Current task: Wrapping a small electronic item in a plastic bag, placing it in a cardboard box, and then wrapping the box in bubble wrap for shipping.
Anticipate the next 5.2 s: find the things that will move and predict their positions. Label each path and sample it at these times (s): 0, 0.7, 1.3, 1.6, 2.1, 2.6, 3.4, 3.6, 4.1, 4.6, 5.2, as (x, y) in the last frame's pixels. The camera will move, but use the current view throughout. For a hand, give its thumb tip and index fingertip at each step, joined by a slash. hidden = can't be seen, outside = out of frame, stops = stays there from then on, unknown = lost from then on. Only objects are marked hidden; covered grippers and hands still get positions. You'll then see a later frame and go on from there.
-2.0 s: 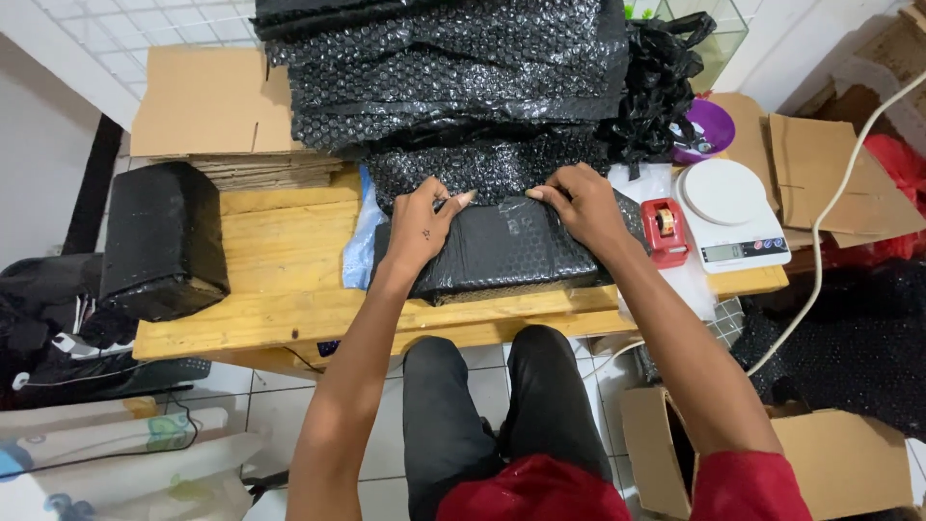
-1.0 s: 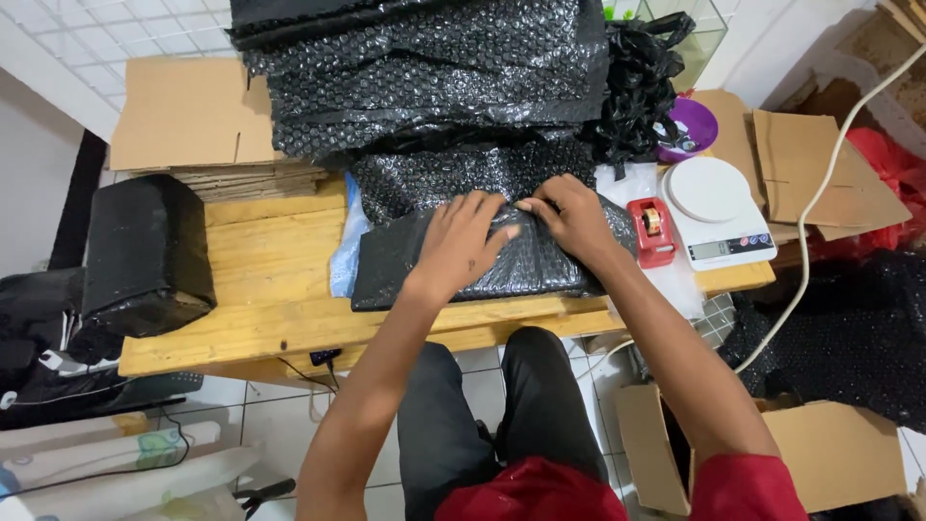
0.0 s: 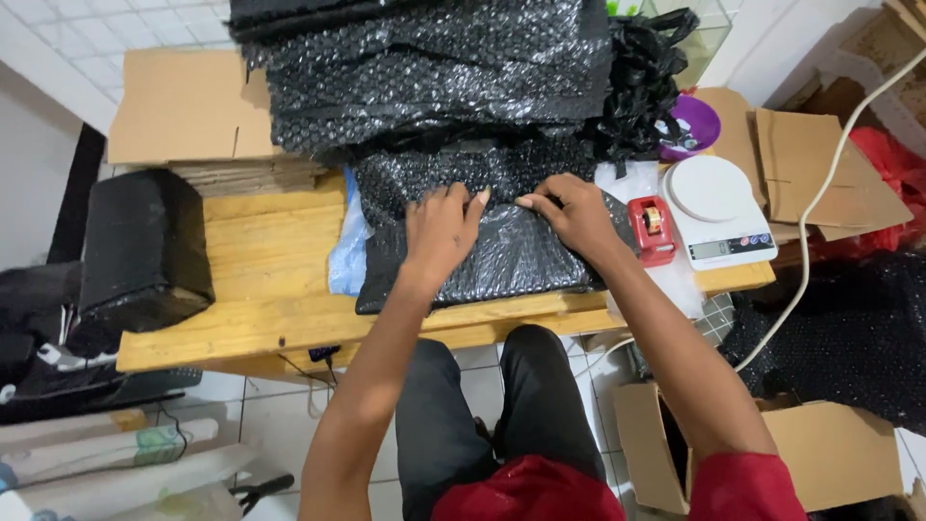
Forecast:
black bubble wrap sheet: (492, 240) (493, 236) (481, 235) (479, 235) (476, 234) (477, 234) (475, 232) (473, 230) (475, 232) stops
left hand: (489, 196)/(469, 207) (523, 221)/(517, 215) (526, 225)/(518, 211) (536, 236)/(525, 222) (533, 241)/(530, 221) (533, 249)/(530, 236) (528, 250)/(526, 233) (525, 247)/(523, 230) (540, 236)/(534, 201) (554, 218)/(547, 164) (543, 205)/(528, 201)
right hand: (522, 197)/(535, 201) (565, 214)/(573, 197) (599, 205)/(600, 189) (572, 199)/(570, 188) (559, 204)/(574, 169) (600, 263)/(599, 252) (581, 260)/(604, 240) (583, 235)/(596, 225) (554, 252)/(556, 257) (571, 233)/(563, 226) (577, 223)/(570, 225)

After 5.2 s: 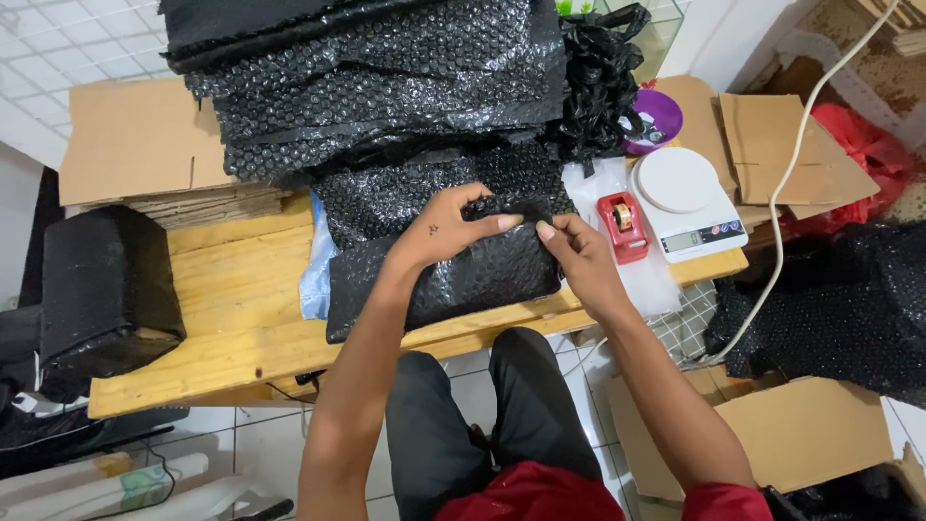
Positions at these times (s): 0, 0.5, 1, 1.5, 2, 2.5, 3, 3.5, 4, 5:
left hand: (508, 216)/(494, 212) (504, 210)/(484, 226) (506, 212)/(481, 222) (502, 210)/(477, 215) (504, 211)/(476, 213) (506, 208)/(476, 207) (503, 215)/(477, 191) (532, 261)/(525, 223) (541, 304)/(526, 222) (544, 337)/(542, 264)
right hand: (546, 229)/(540, 231) (538, 226)/(536, 226) (533, 226)/(536, 225) (538, 242)/(542, 232) (553, 279)/(554, 259) (541, 236)/(546, 239) (547, 233)/(532, 206) (549, 233)/(532, 209) (559, 246)/(547, 220) (553, 239)/(546, 232)

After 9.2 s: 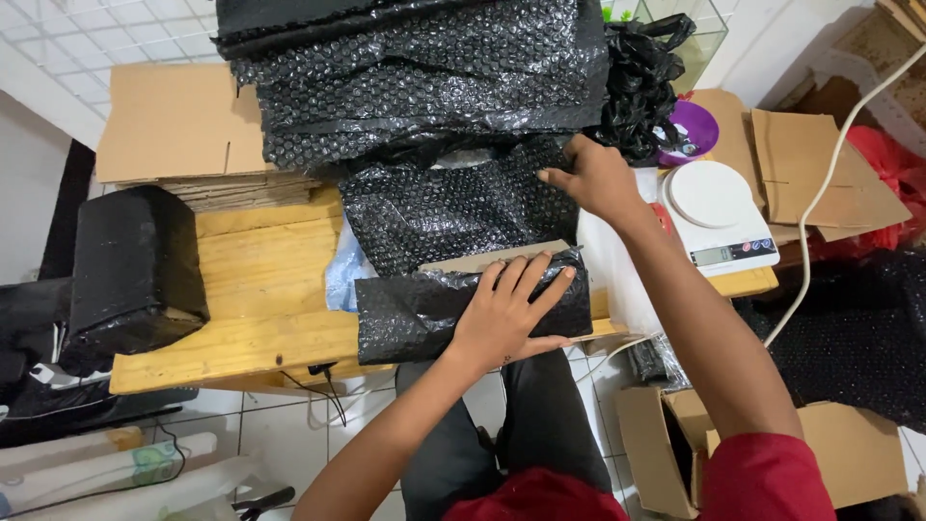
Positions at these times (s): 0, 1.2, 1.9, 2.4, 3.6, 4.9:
left hand: (572, 340)/(571, 271) (573, 347)/(579, 286) (573, 339)/(571, 269) (573, 333)/(571, 262) (571, 321)/(564, 241) (574, 333)/(572, 260)
right hand: (547, 176)/(567, 161) (562, 235)/(556, 230) (533, 237)/(539, 229) (549, 218)/(549, 218) (575, 190)/(570, 189) (555, 222)/(555, 199)

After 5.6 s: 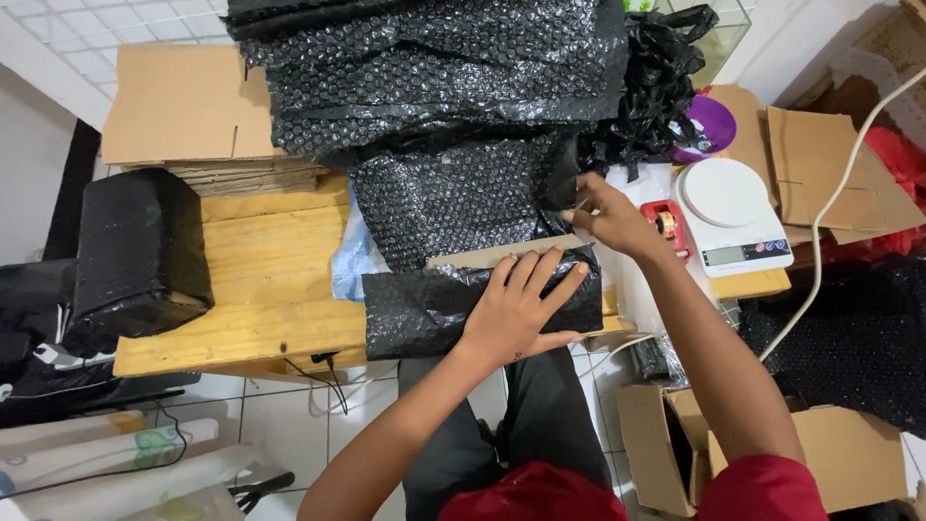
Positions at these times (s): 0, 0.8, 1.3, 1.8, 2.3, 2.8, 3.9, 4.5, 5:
left hand: (583, 335)/(585, 266) (584, 336)/(585, 269) (586, 337)/(587, 270) (584, 325)/(578, 251) (581, 319)/(577, 240) (585, 331)/(583, 256) (568, 327)/(581, 222) (582, 297)/(563, 229) (558, 308)/(547, 238)
right hand: (564, 218)/(568, 192) (543, 217)/(538, 208) (533, 219)/(524, 214) (501, 216)/(512, 206) (560, 200)/(560, 194) (567, 202)/(568, 197) (592, 204)/(590, 212) (588, 209)/(584, 204) (565, 192)/(563, 193)

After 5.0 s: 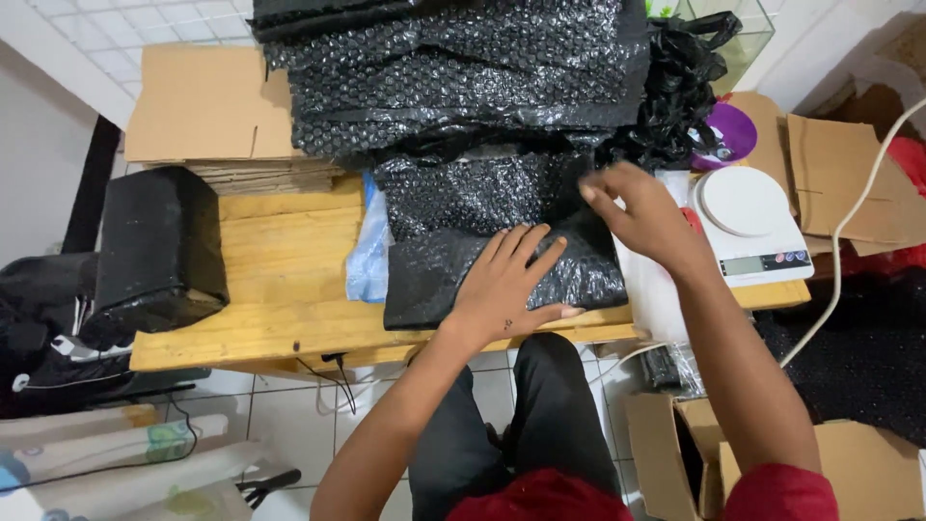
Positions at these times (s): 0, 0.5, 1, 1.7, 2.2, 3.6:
left hand: (574, 311)/(564, 240) (573, 311)/(559, 249) (541, 288)/(559, 252) (404, 297)/(366, 258) (433, 332)/(392, 274) (462, 274)/(468, 230)
right hand: (583, 194)/(581, 195) (427, 231)/(436, 230) (422, 211)/(440, 235) (446, 257)/(429, 255) (458, 249)/(443, 251) (484, 247)/(509, 246)

